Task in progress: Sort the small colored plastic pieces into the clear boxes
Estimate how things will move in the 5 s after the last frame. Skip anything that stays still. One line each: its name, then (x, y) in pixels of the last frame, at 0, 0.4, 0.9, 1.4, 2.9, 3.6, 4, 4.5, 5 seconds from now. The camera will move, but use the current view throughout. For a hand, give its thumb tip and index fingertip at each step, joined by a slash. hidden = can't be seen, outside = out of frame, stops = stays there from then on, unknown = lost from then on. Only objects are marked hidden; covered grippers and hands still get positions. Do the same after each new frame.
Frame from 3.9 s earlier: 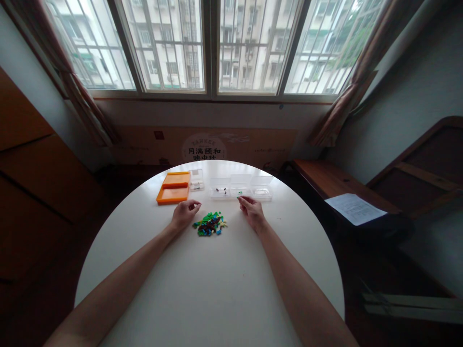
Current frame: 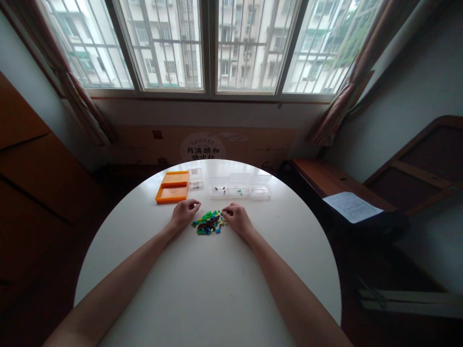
left hand: (200, 204)/(200, 205) (200, 205)/(200, 205) (200, 205)/(200, 205) (200, 205)/(200, 205) (214, 217)/(215, 211) (213, 217)/(216, 213) stops

